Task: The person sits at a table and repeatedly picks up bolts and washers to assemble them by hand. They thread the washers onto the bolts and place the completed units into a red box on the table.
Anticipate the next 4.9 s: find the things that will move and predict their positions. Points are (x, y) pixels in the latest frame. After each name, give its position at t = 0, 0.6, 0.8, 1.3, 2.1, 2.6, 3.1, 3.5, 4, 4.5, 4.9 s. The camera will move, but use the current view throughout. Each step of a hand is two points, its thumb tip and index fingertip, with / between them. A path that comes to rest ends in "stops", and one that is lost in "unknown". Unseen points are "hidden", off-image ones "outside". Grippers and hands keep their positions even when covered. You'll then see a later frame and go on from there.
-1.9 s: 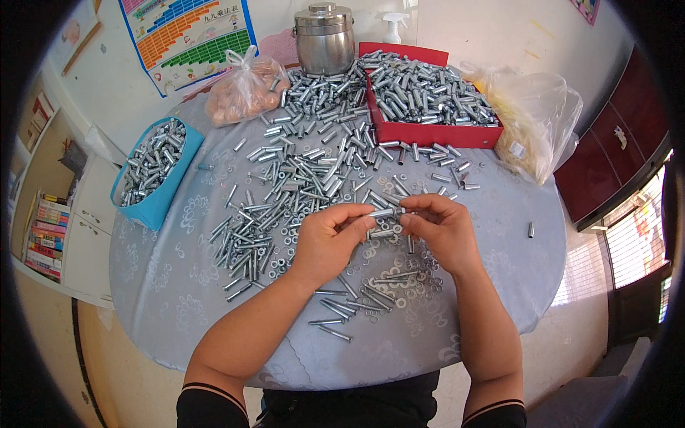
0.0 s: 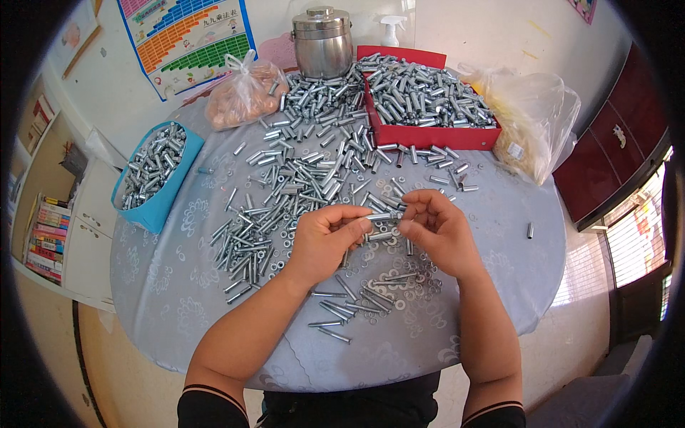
silver bolt with expansion sleeve: (381, 216) (383, 219) (383, 219) (383, 218) (383, 219) (386, 220) (385, 225) (391, 253) hidden hidden hidden
right hand: (410, 207)/(406, 219) (404, 224)/(404, 225) (402, 227)/(402, 221) (403, 216)/(399, 221) (401, 226)/(399, 220) (399, 227)/(396, 216) (399, 225)/(396, 223) (405, 237)/(403, 237) (445, 187)/(433, 177) (449, 186)/(439, 181) (446, 188)/(435, 184)

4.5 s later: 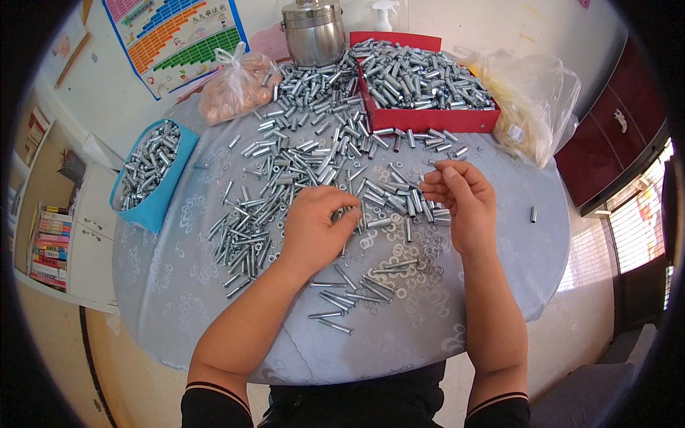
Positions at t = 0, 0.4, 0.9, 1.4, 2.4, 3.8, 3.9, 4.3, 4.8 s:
silver metal sleeve: (380, 223) (382, 224) (353, 190) (395, 218) stops
silver threaded bolt: hidden hidden hidden hidden (365, 209) (374, 205) (376, 206) (364, 192) (364, 191)
silver metal sleeve: hidden hidden (410, 205) (410, 205) (407, 194) (388, 202) (388, 202) (367, 192) (367, 191)
left hand: (354, 213)/(354, 203) (372, 235)/(372, 221) (348, 204)/(343, 190) (368, 235)/(364, 216) (356, 215)/(352, 206) (370, 218)/(376, 199) (369, 217)/(375, 199) (353, 202)/(356, 189) (352, 200)/(354, 188)
right hand: (448, 170)/(437, 164) (444, 172)/(433, 168) (429, 181)/(423, 176) (417, 192)/(416, 187) (417, 194)/(415, 182) (402, 209)/(399, 197) (402, 209)/(400, 196) (418, 206)/(418, 201) (397, 235)/(396, 225)

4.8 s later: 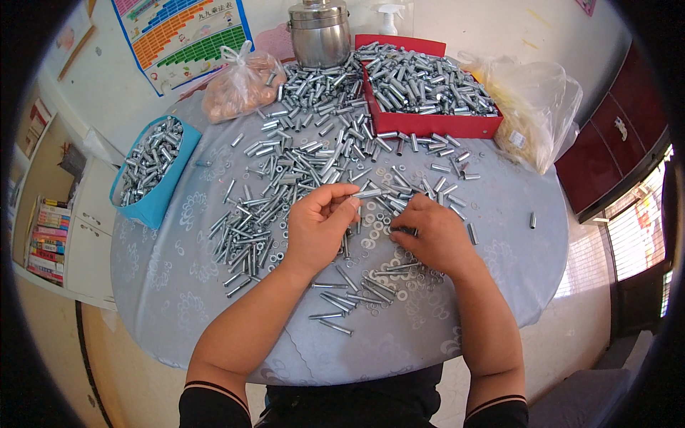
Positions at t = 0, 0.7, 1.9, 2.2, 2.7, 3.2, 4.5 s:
flat metal washer: (390, 233) (399, 202) (386, 193) (385, 192) (386, 193) (386, 194) (378, 188)
right hand: (398, 238)/(398, 228) (404, 204)/(405, 202) (403, 236)/(403, 230) (405, 236)/(401, 228) (402, 236)/(401, 231) (406, 215)/(405, 213) (396, 226)/(392, 215)

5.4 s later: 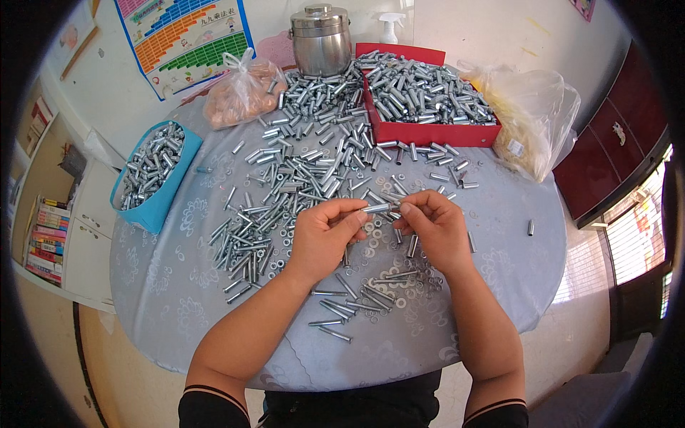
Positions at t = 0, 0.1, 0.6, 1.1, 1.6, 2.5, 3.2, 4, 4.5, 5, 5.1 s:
left hand: (362, 214)/(365, 205) (361, 215)/(365, 206) (364, 219)/(368, 209) (365, 220)/(370, 211) (364, 218)/(369, 209) (363, 218)/(368, 209) (370, 224)/(375, 212) (351, 205)/(355, 193) (335, 198)/(338, 191) (354, 239)/(338, 234) (350, 233)/(336, 229)
right hand: (404, 208)/(402, 205) (404, 206)/(401, 201) (403, 208)/(398, 212) (399, 213)/(400, 224) (404, 203)/(400, 211) (401, 214)/(397, 210) (402, 214)/(400, 210) (456, 171)/(448, 153) (451, 177)/(442, 171) (445, 183)/(438, 181) (435, 193)/(433, 193)

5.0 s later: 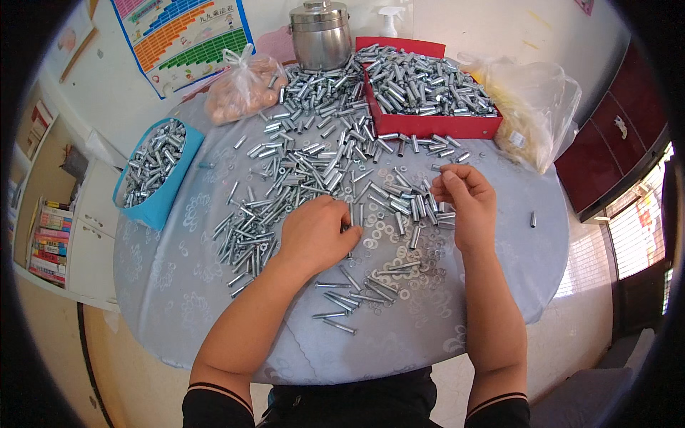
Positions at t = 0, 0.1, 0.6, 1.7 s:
silver metal sleeve: (399, 224) (399, 224) (393, 223) (392, 200)
silver threaded bolt: (352, 216) (354, 212) (363, 199) (368, 201)
left hand: (357, 231)/(341, 226) (353, 225)/(339, 222) (348, 204)/(345, 199) (355, 199)/(356, 196)
right hand: (447, 174)/(440, 172) (437, 184)/(435, 185) (399, 228)/(397, 209) (406, 204)/(403, 194)

